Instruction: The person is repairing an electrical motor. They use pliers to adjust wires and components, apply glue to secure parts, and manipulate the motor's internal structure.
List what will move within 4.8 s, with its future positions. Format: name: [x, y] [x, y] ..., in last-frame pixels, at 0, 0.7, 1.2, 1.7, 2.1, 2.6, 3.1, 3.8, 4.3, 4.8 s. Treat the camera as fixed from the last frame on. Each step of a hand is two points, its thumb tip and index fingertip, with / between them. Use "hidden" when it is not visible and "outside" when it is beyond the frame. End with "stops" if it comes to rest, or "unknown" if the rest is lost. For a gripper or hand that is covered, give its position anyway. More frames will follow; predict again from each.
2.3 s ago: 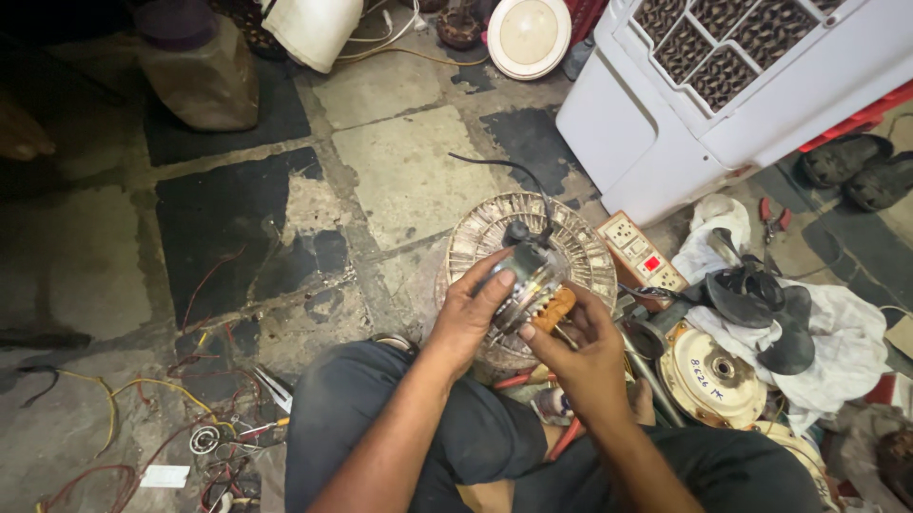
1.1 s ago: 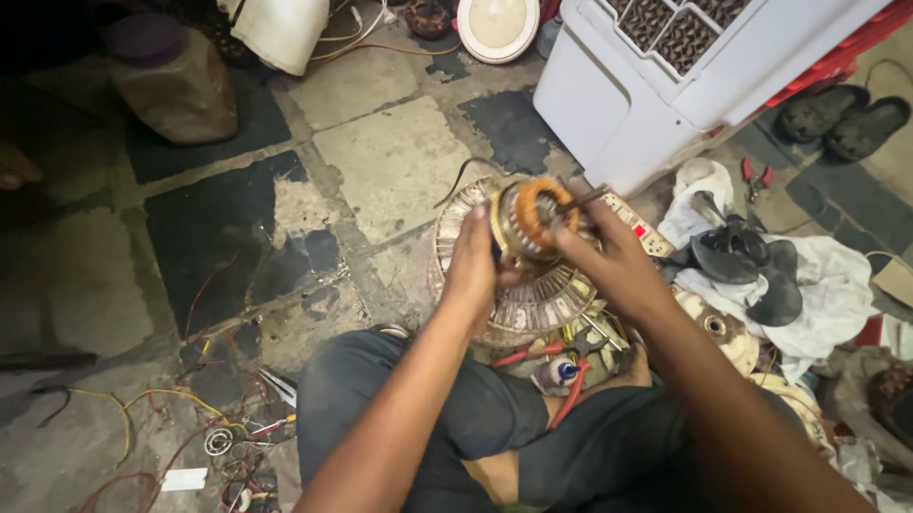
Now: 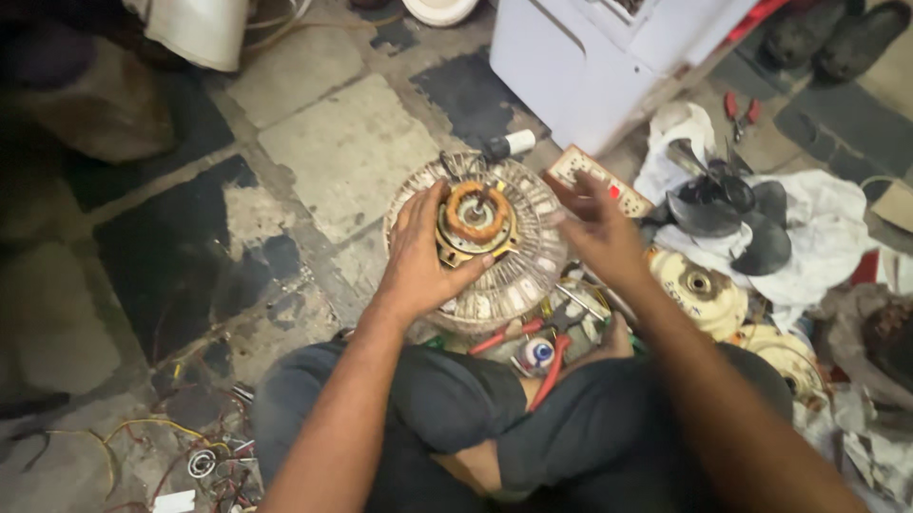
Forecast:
large red-handled pliers: [535, 339] [535, 339] [551, 343] [611, 324] [583, 280] [561, 195] [570, 143] [526, 186] [520, 193] [611, 224]
left hand: [482, 261]/[436, 183] [500, 245]/[444, 183] [561, 376]/[546, 328] [602, 358]/[570, 291] [576, 342]/[563, 278] [509, 245]/[463, 172] [510, 247]/[469, 175] [510, 246]/[469, 176] [510, 244]/[470, 177] [507, 250]/[437, 185]
right hand: [549, 217]/[569, 171] [560, 320]/[553, 303] [570, 338]/[542, 297] [668, 321]/[614, 242] [634, 314]/[626, 241] [560, 238]/[573, 209] [560, 203]/[564, 168] [551, 226]/[554, 182] [555, 227]/[552, 185] [576, 250]/[599, 224]

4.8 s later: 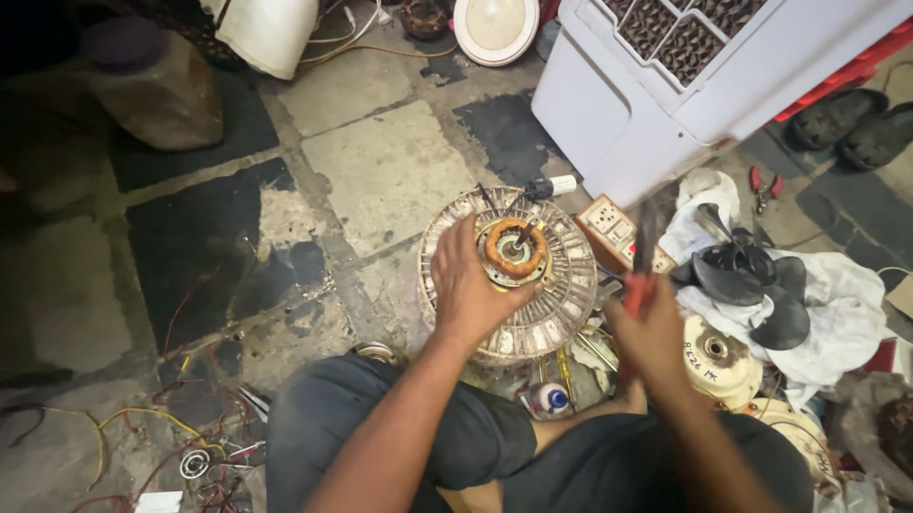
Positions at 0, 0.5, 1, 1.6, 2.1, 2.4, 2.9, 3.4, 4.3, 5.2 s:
electric motor with copper windings: [512, 251] [514, 252] [511, 254] [515, 252] [516, 254] [515, 245] [518, 241] [432, 210] [430, 221] [416, 197]
large red-handled pliers: [639, 278] [599, 349] [577, 354] [577, 354] [594, 332] [646, 329] [647, 320] [568, 345] stops
flanged metal pipe stand: hidden hidden hidden [648, 309] [648, 309] [648, 309] [648, 309] [648, 309] [671, 287] [595, 287]
left hand: [535, 289]/[475, 216] [537, 288]/[484, 225] [540, 285]/[485, 222] [539, 284]/[485, 222] [538, 293]/[488, 221] [538, 279]/[483, 210] [541, 268]/[506, 207] [414, 210]/[417, 180] [413, 219]/[417, 201] [389, 206]/[397, 163]
right hand: [602, 298]/[626, 276] [607, 303]/[621, 274] [528, 231]/[521, 219] [595, 326]/[608, 326] [578, 343]/[592, 336] [628, 358]/[627, 351] [626, 355]/[631, 343] [611, 313]/[646, 311] [664, 256]/[644, 271] [555, 295]/[562, 271]

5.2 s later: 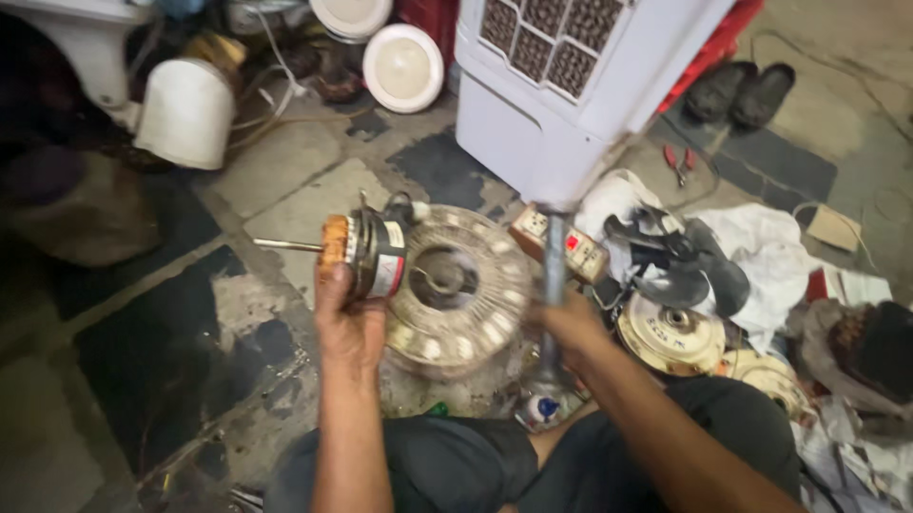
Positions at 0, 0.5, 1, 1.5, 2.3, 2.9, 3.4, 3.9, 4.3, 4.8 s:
electric motor with copper windings: [364, 254] [336, 249] [378, 248] [481, 230] stops
large red-handled pliers: [545, 352] [545, 352] [545, 352] [545, 352] [534, 318] [648, 107] [588, 141] [547, 128] [532, 190] [560, 126]
flanged metal pipe stand: [552, 292] [496, 258] [456, 270] [457, 283] [457, 307] stops
left hand: [339, 269]/[338, 226] [306, 274]/[311, 243] [357, 262]/[351, 219] [504, 260]/[459, 198] [510, 247]/[456, 187] [514, 249]/[454, 187] [515, 249]/[458, 188] stops
right hand: [520, 309]/[521, 285] [463, 252]/[468, 253] [426, 289]/[439, 266] [518, 339]/[521, 324] [534, 331]/[537, 337] [671, 189]/[644, 183] [609, 214]/[612, 143] [562, 190]/[564, 136] [569, 220]/[561, 168] [572, 214]/[557, 172]

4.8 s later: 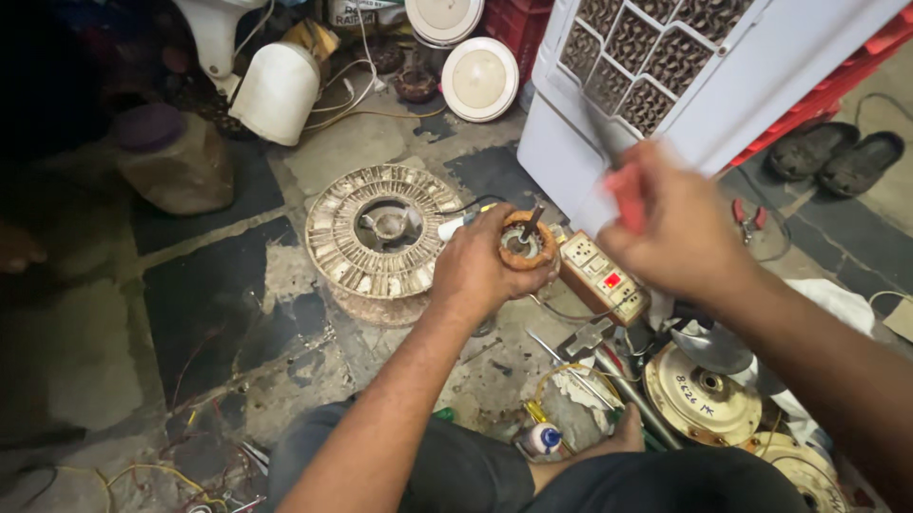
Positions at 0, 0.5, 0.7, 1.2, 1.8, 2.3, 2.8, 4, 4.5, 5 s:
large red-handled pliers: [618, 168] [618, 167] [624, 160] [598, 201] [601, 198] [596, 214] [591, 238] stops
right hand: [615, 254]/[609, 210] [606, 246]/[615, 218] [612, 242]/[618, 195] [598, 247]/[600, 202] [620, 246]/[636, 208] [650, 257]/[606, 216] [627, 282]/[622, 258] [625, 277]/[624, 265] [622, 288]/[632, 273] [630, 287]/[636, 268]

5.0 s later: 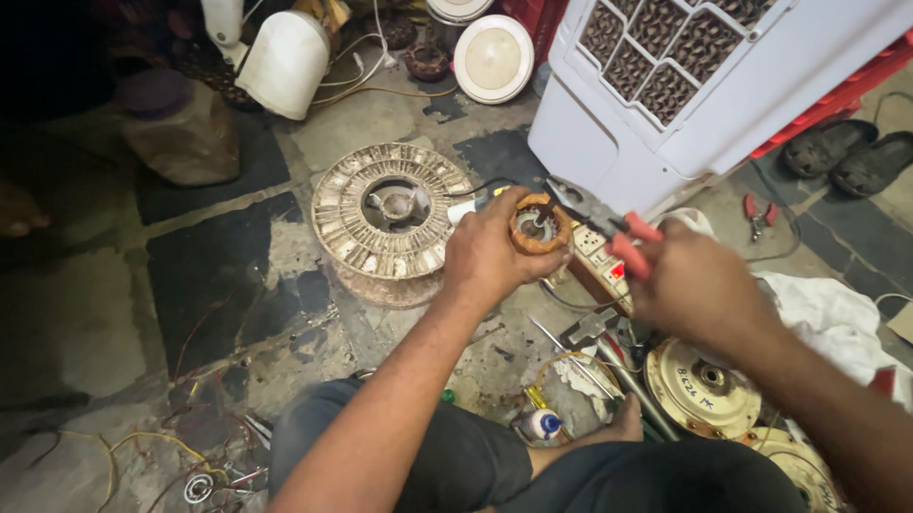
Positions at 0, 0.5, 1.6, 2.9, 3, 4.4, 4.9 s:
electric motor with copper windings: [538, 228] [533, 230] [533, 230] [454, 246] [455, 252] [441, 278] [443, 251]
large red-handled pliers: [609, 228] [608, 204] [540, 380] [540, 380] [540, 380] [540, 380] [533, 367]
left hand: [565, 262]/[523, 193] [562, 266]/[523, 194] [560, 265]/[526, 198] [395, 227]/[445, 208] [397, 236]/[444, 216] [379, 268]/[431, 243] [432, 268]/[423, 229]
right hand: [639, 278]/[646, 259] [647, 241]/[640, 223] [553, 204]/[541, 182] [438, 309]/[499, 191] [441, 305]/[492, 204] [567, 364]/[560, 339] [560, 430]/[553, 378]

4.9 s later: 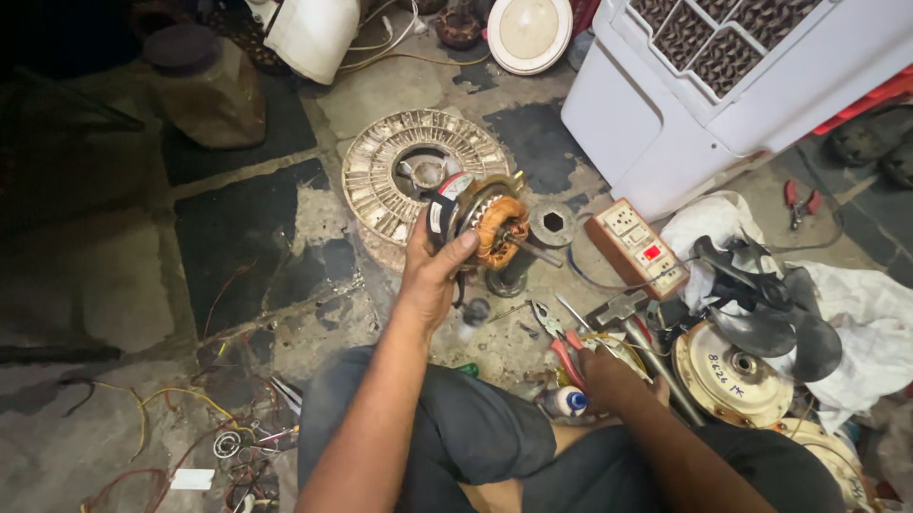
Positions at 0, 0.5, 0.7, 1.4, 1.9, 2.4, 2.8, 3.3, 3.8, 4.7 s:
electric motor with copper windings: [478, 221] [457, 219] [458, 217] [463, 229] [455, 224] [445, 216] [462, 227] [462, 225] [460, 224] [478, 237]
large red-handled pliers: [562, 345] [603, 335] [619, 345] [566, 384] [552, 358] [549, 341] [557, 391] [557, 389] [551, 387] [547, 409]
left hand: [467, 237]/[457, 199] [454, 232]/[430, 193] [450, 237]/[430, 193] [455, 254]/[442, 201] [451, 241]/[432, 198] [437, 234]/[421, 195] [437, 248]/[432, 197] [443, 247]/[435, 199] [446, 244]/[437, 200] [461, 246]/[454, 205]
right hand: [582, 410]/[577, 359] [627, 385]/[612, 367] [663, 430]/[625, 366] [625, 480]/[574, 427] [596, 459]/[569, 409] [587, 430]/[568, 355] [629, 502]/[556, 416] [611, 503]/[565, 441] [601, 495]/[569, 399] [619, 505]/[578, 472]

